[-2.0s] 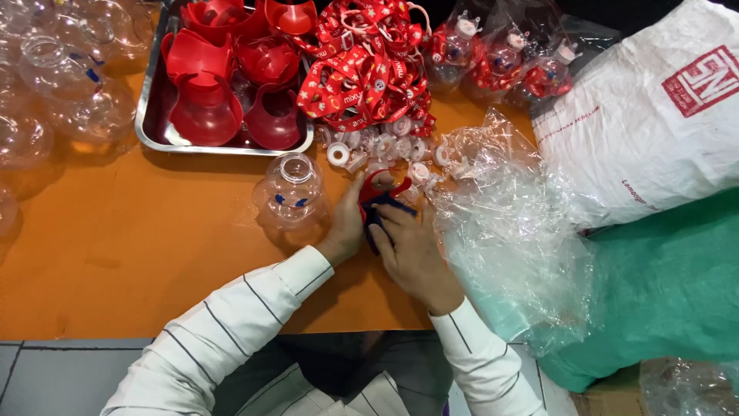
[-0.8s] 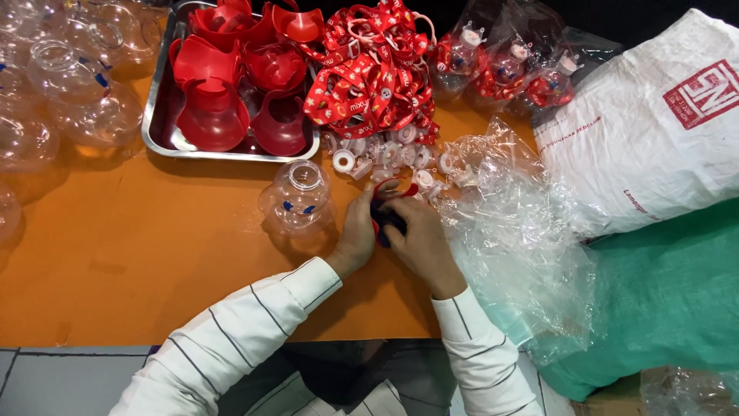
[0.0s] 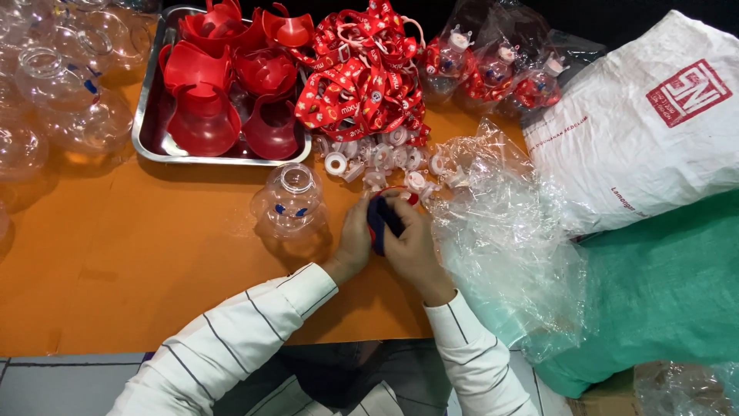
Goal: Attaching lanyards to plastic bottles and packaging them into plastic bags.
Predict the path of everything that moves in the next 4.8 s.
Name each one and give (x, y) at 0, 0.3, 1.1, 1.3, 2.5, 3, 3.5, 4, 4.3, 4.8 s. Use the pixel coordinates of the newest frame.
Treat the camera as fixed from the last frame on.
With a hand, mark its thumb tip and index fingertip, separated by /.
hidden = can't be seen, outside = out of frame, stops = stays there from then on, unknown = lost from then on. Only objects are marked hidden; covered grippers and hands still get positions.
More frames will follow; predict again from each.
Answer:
red plastic bottle cape: (386, 215) (380, 227) (394, 208) (416, 203) (400, 196) (404, 191) (409, 193) (400, 193) (402, 203) (401, 186)
dark blue wiping cloth: (383, 220) (384, 207) (408, 241) (462, 220) (430, 197) (408, 200) (403, 203) (428, 180) (417, 170) (435, 164)
left hand: (355, 200)/(379, 202) (352, 203)/(377, 204) (380, 184)/(403, 184) (393, 181)/(404, 185) (414, 212)/(416, 223) (397, 233)/(391, 247) (396, 233)/(393, 243) (378, 191)/(401, 186) (382, 189)/(402, 190) (388, 180)/(404, 184)
right hand: (373, 216)/(371, 208) (384, 195)/(387, 194) (388, 240)/(391, 224) (433, 210)/(431, 204) (430, 203)/(421, 168) (401, 215)/(386, 184) (397, 226)/(382, 196) (432, 192)/(419, 159) (418, 159)/(395, 167) (438, 174)/(432, 150)

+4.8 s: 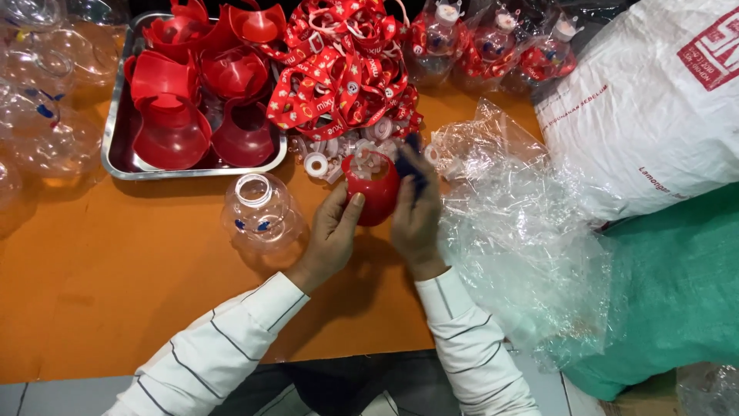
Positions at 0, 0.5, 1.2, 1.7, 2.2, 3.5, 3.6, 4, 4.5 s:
red plastic bottle cape: (372, 194) (362, 199) (355, 194) (349, 188) (355, 179) (367, 229) (374, 235) (369, 238) (360, 197)
dark blue wiping cloth: (411, 165) (383, 183) (367, 187) (361, 188) (353, 189) (392, 191) (405, 184) (369, 191) (384, 182)
left hand: (356, 189)/(376, 191) (337, 194)/(366, 194) (328, 188)/(362, 169) (322, 181)/(352, 174) (333, 189)/(342, 182) (345, 202)/(349, 231) (355, 208)/(357, 238) (353, 203)/(350, 235) (339, 187)/(357, 195)
right hand: (415, 177)/(407, 149) (377, 200)/(375, 163) (358, 213)/(363, 167) (362, 207)/(354, 177) (348, 209)/(344, 175) (395, 177)/(381, 190) (417, 171)/(400, 183) (379, 193)/(374, 216) (387, 192)/(388, 160)

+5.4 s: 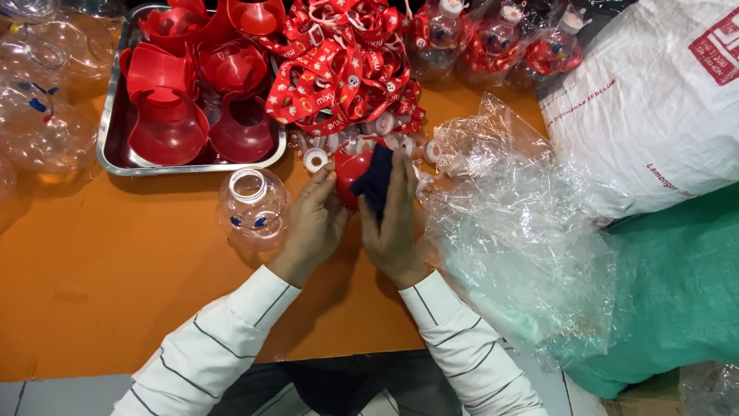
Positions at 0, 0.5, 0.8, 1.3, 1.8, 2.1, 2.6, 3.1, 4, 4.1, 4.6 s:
red plastic bottle cape: (353, 179) (355, 185) (344, 193) (340, 193) (347, 210) (346, 197) (355, 200) (352, 218) (345, 206) (342, 207) (333, 184)
dark blue wiping cloth: (375, 179) (380, 201) (343, 223) (336, 225) (364, 198) (351, 224) (347, 226) (375, 194) (365, 193) (359, 192) (329, 211)
left hand: (330, 175)/(340, 163) (333, 177)/(332, 145) (328, 176)/(340, 161) (321, 164)/(347, 170) (338, 179)/(362, 174) (333, 174)/(371, 177) (337, 177)/(373, 181) (334, 181)/(365, 183) (335, 177)/(356, 168) (333, 174)/(356, 170) (313, 170)/(352, 164)
right hand: (366, 196)/(390, 153) (375, 208)/(372, 186) (343, 223)/(336, 225) (340, 216)/(326, 215) (357, 202)/(356, 190) (332, 220)/(332, 211) (341, 215)/(350, 207) (369, 194)/(369, 188) (358, 224)/(350, 208) (355, 211)/(349, 191) (342, 244)/(319, 214)

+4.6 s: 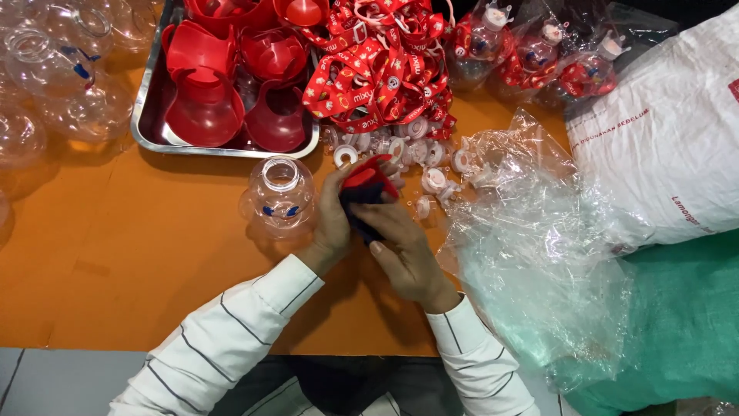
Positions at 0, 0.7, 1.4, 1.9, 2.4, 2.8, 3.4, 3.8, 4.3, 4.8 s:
dark blue wiping cloth: (364, 209) (382, 210) (368, 216) (369, 209) (388, 195) (367, 216) (373, 213) (387, 196) (391, 199) (375, 212)
left hand: (350, 166)/(388, 164) (351, 165)/(392, 162) (350, 164)/(395, 164) (358, 164)/(397, 173) (349, 167)/(382, 175) (354, 159)/(397, 167) (351, 166)/(389, 164) (338, 170)/(366, 168) (341, 163)/(359, 170) (365, 155)/(393, 167)
right hand: (373, 243)/(353, 210) (345, 262)/(355, 208) (360, 269)/(353, 209) (362, 263)/(360, 204) (351, 250)/(363, 196) (371, 261)/(355, 214) (359, 272)/(356, 220) (351, 250)/(363, 202) (355, 247)/(365, 208) (377, 258)/(354, 216)

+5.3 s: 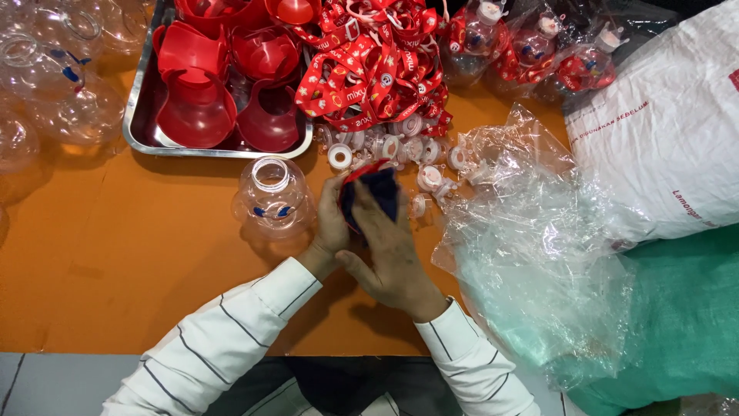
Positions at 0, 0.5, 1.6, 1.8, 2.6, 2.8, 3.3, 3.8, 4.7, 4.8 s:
red plastic bottle cape: (360, 187) (365, 186) (385, 183) (386, 181) (390, 188) (404, 191) (407, 190) (389, 203) (386, 213) (382, 209)
dark blue wiping cloth: (373, 199) (406, 231) (396, 200) (397, 199) (407, 204) (408, 211) (417, 204) (427, 196) (425, 195) (408, 207)
left hand: (352, 166)/(377, 175) (351, 159)/(379, 164) (375, 163)/(390, 202) (372, 171)/(400, 199) (394, 240)/(403, 229) (384, 236)/(394, 238) (395, 243)/(404, 240) (371, 199)/(385, 212) (365, 172)/(371, 217) (359, 170)/(367, 214)
right hand: (337, 254)/(345, 198) (383, 222)/(384, 206) (401, 212)/(398, 165) (401, 208)/(402, 165) (417, 203)/(401, 172) (409, 202)/(403, 200) (425, 201)/(413, 189) (437, 199)/(426, 176) (449, 194)/(434, 178) (423, 203)/(418, 181)

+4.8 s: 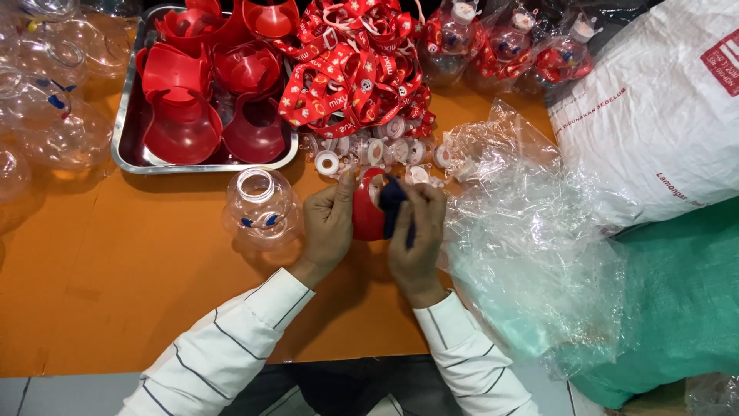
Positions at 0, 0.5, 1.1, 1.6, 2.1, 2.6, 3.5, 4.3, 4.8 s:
red plastic bottle cape: (369, 211) (373, 219) (369, 210) (374, 216) (390, 237) (383, 226) (380, 218) (384, 221) (386, 222)
dark blue wiping cloth: (395, 208) (397, 214) (405, 206) (385, 213) (437, 187) (460, 197) (413, 192) (365, 196) (446, 172)
left hand: (345, 175)/(356, 218) (356, 184)/(361, 229) (339, 174)/(354, 213) (352, 192)/(363, 233) (374, 198)/(364, 243) (360, 182)/(362, 229) (360, 171)/(364, 225) (342, 183)/(345, 224) (357, 185)/(354, 229)
right hand: (408, 203)/(403, 182) (405, 203)/(395, 195) (412, 200)/(408, 189) (370, 221)/(364, 196) (447, 176)/(415, 200) (485, 179)/(449, 189) (411, 175)/(391, 190) (358, 189)/(345, 162) (445, 147)/(419, 170)

